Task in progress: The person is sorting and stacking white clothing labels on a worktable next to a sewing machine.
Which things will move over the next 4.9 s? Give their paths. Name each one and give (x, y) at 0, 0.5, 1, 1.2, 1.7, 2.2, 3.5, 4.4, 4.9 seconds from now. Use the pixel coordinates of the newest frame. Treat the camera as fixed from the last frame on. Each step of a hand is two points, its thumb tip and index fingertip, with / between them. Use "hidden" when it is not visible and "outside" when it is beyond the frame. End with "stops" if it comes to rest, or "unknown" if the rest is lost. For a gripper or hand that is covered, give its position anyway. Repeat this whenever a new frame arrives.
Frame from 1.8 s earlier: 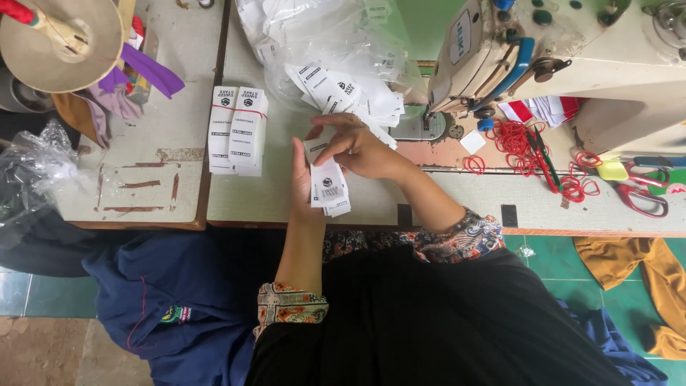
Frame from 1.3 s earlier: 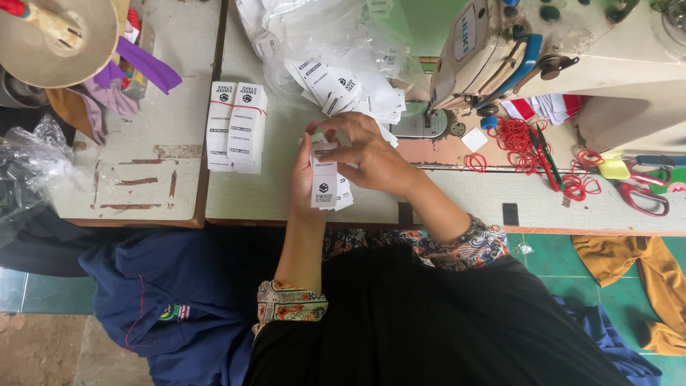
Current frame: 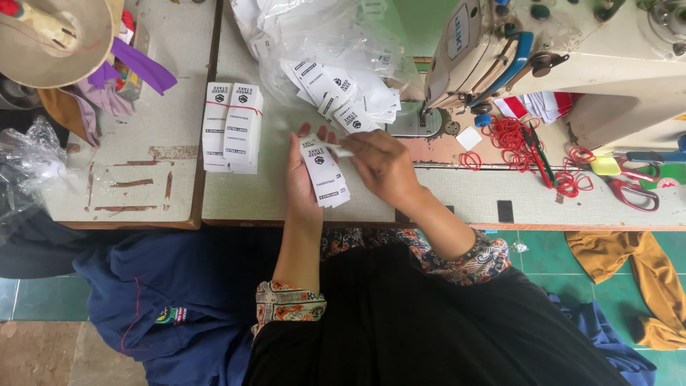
white printed clothing label: (334, 148) (319, 165) (318, 166) (318, 165) (322, 166) (322, 167) (323, 166) hidden hidden
left hand: (293, 134)/(307, 125) (295, 134)/(291, 125) (292, 136)/(288, 127) (293, 137)/(286, 128) (301, 137)/(295, 127) (302, 136)/(296, 128) (303, 135)/(298, 127) stops
right hand: (348, 152)/(341, 150) (319, 206)/(321, 156) (340, 192)/(318, 156) (373, 147)/(375, 123) (367, 150)/(373, 124) (368, 146)/(370, 124) (357, 124)/(340, 115) (364, 108)/(359, 103) (361, 129)/(366, 114)

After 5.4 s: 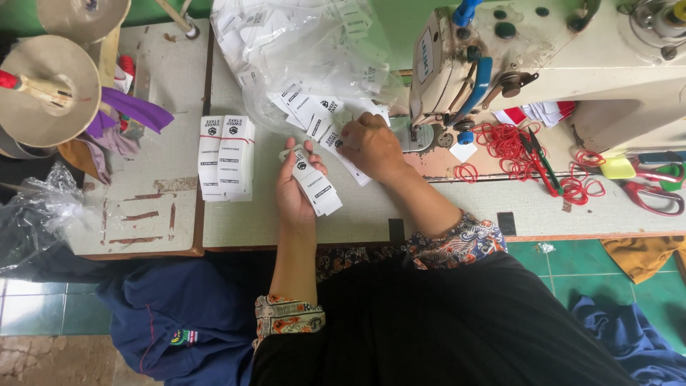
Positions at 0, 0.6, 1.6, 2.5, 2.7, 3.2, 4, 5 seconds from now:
white printed clothing label: (347, 155) (348, 158) (311, 173) (300, 182) (306, 182) (307, 184) hidden hidden
left hand: (291, 151)/(293, 139) (292, 154)/(294, 140) (271, 153)/(293, 137) (277, 152)/(276, 144) (278, 153)/(276, 144) (280, 155)/(280, 146) (290, 152)/(284, 142) (282, 154)/(287, 144)
right hand: (347, 151)/(348, 137) (348, 147)/(351, 137) (311, 170)/(309, 149) (294, 218)/(289, 183) (338, 160)/(343, 144) (343, 153)/(342, 153) (345, 141)/(345, 138) (359, 172)/(354, 161)

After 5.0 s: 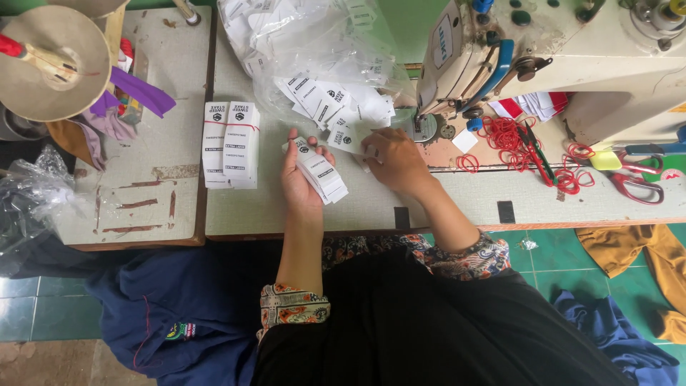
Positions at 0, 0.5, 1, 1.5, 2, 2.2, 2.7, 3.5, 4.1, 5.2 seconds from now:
left hand: (291, 141)/(295, 131) (290, 141)/(293, 131) (290, 141)/(294, 131) (295, 140)/(294, 131) (328, 141)/(311, 128) (329, 140)/(313, 126) (326, 141)/(309, 127) (333, 143)/(315, 126) (334, 143)/(316, 127) (327, 137)/(309, 128)
right hand: (368, 159)/(363, 148) (357, 146)/(353, 134) (356, 148)/(355, 134) (354, 136)/(353, 133) (341, 137)/(340, 125) (339, 142)/(337, 126) (341, 138)/(338, 128) (342, 145)/(342, 143) (337, 148)/(336, 137) (346, 137)/(345, 122)

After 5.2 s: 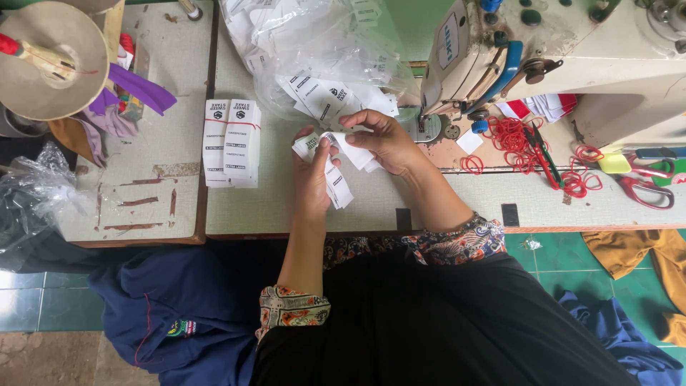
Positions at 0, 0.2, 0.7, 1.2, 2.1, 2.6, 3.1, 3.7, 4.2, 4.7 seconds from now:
stack of white clothing labels: (327, 173) (326, 172) (326, 173) (326, 172) (326, 172) (324, 172) (321, 171) (308, 165) (310, 171) (312, 171)
white printed clothing label: (350, 149) (350, 148) (350, 151) (351, 151) (351, 153) (347, 148) (331, 138) (306, 163) (308, 168) (311, 169)
left hand: (328, 138)/(311, 129) (334, 141)/(308, 128) (334, 145)/(309, 128) (333, 144)/(309, 126) (332, 145)/(308, 128) (332, 144)/(306, 130) (281, 139)/(295, 124) (274, 142)/(281, 131) (269, 145)/(282, 132) (277, 144)/(289, 131)
right hand: (347, 139)/(347, 124) (345, 143)/(342, 133) (345, 143)/(339, 135) (344, 143)/(338, 135) (341, 145)/(335, 137) (330, 165)/(330, 142) (333, 141)/(335, 117) (319, 195)/(305, 166) (375, 156)/(374, 140) (369, 153)/(369, 144)

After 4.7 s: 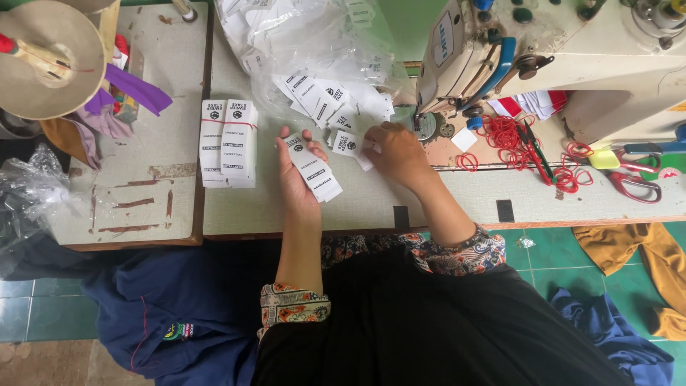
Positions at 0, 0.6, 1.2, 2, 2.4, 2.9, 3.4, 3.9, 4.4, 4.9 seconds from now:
stack of white clothing labels: (312, 168) (311, 167) (314, 168) (319, 171) (326, 179) (326, 188) (329, 190) (325, 188) (316, 180) (320, 187)
white printed clothing label: (354, 147) (308, 161) (314, 168) hidden hidden hidden hidden hidden hidden hidden
white printed clothing label: hidden hidden hidden (353, 141) (350, 142) (352, 141) (352, 148) (326, 187) (317, 181) (320, 187)
left hand: (277, 141)/(288, 129) (278, 140)/(286, 126) (284, 138)/(282, 130) (285, 137)/(294, 130) (300, 141)/(307, 135) (306, 151)/(312, 145) (306, 154)/(312, 147) (305, 155)/(302, 144) (287, 155)/(293, 144) (282, 158)/(295, 145)
right hand: (369, 149)/(368, 140) (311, 160)/(315, 150) (346, 156)/(346, 138) (367, 152)/(367, 133) (367, 156)/(370, 137) (369, 152)/(370, 139) (361, 147)/(355, 137) (327, 208)/(329, 179) (335, 208)/(318, 183) (371, 155)/(372, 144)

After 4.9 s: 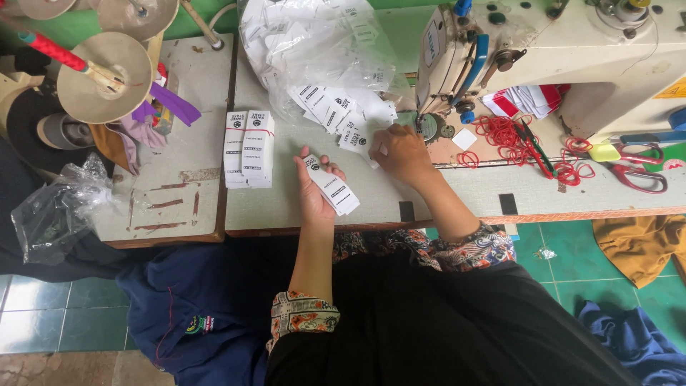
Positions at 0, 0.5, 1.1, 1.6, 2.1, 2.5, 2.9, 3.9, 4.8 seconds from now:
white printed clothing label: (364, 144) (363, 144) (368, 145) (369, 143) (328, 178) (328, 180) (333, 188) (336, 186) hidden
white printed clothing label: hidden hidden hidden hidden (367, 143) (367, 143) (367, 143) (346, 148) (335, 188)
right hand: (376, 155)/(377, 145) (376, 154)/(377, 136) (391, 149)/(393, 133) (390, 150)/(382, 146) (341, 190)/(340, 187) (344, 210)/(328, 190) (362, 161)/(359, 145) (351, 147)/(346, 141) (376, 146)/(376, 137)

